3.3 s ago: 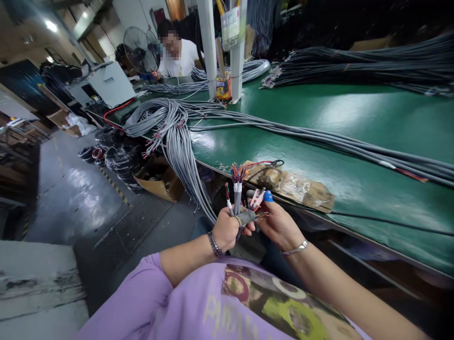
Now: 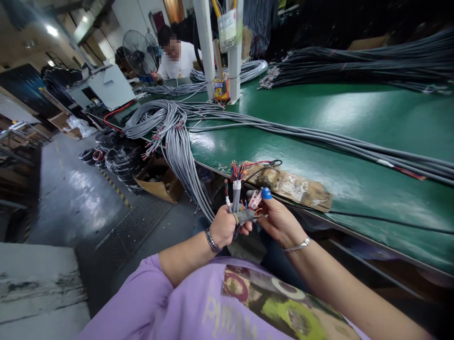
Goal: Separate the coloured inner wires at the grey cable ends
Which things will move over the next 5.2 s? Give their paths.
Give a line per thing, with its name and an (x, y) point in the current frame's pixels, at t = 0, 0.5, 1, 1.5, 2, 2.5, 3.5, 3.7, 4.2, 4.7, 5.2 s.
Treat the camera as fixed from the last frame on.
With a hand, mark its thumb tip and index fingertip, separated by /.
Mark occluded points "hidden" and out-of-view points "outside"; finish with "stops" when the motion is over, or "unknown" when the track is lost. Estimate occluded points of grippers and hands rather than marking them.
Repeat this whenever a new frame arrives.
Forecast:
bundle of grey cables with coloured wire ends: (236, 195) (239, 196) (234, 208) (237, 211) (229, 205) (234, 196) (231, 194) (231, 193) (234, 194) (232, 202) (236, 208)
left hand: (256, 211)/(250, 221) (257, 211)/(251, 220) (252, 220)/(246, 227) (256, 227)/(248, 233) (247, 216)/(242, 225) (253, 207)/(249, 218) (251, 207)/(249, 216) (251, 206)/(247, 216) (253, 207)/(250, 216) (251, 214)/(246, 222) (254, 223)/(247, 230)
right hand: (266, 188)/(255, 201) (268, 188)/(255, 199) (258, 216)/(258, 224) (250, 223)/(251, 227) (262, 207)/(259, 214) (263, 189)/(255, 201) (261, 191)/(255, 201) (261, 191)/(257, 204) (267, 186)/(250, 202) (265, 199)/(254, 213) (256, 210)/(260, 216)

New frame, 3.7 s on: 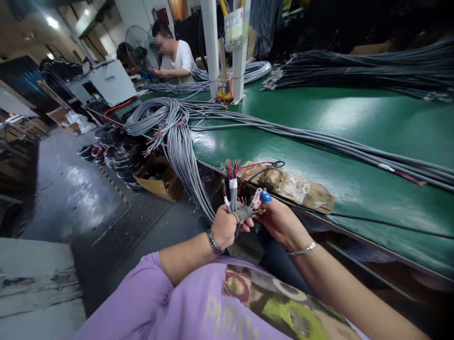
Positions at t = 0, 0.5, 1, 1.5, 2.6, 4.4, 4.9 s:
bundle of grey cables with coloured wire ends: (233, 193) (237, 194) (235, 201) (239, 207) (239, 199) stops
left hand: (253, 206)/(249, 216) (256, 207)/(252, 216) (253, 214)/(248, 222) (257, 223)/(249, 229) (257, 213)/(251, 220) (256, 211)/(248, 219) (257, 209)/(250, 218)
right hand: (264, 192)/(259, 204) (270, 187)/(252, 202) (268, 200)/(256, 213) (259, 210)/(262, 216) (272, 191)/(255, 203) (260, 196)/(257, 206) (269, 189)/(251, 195)

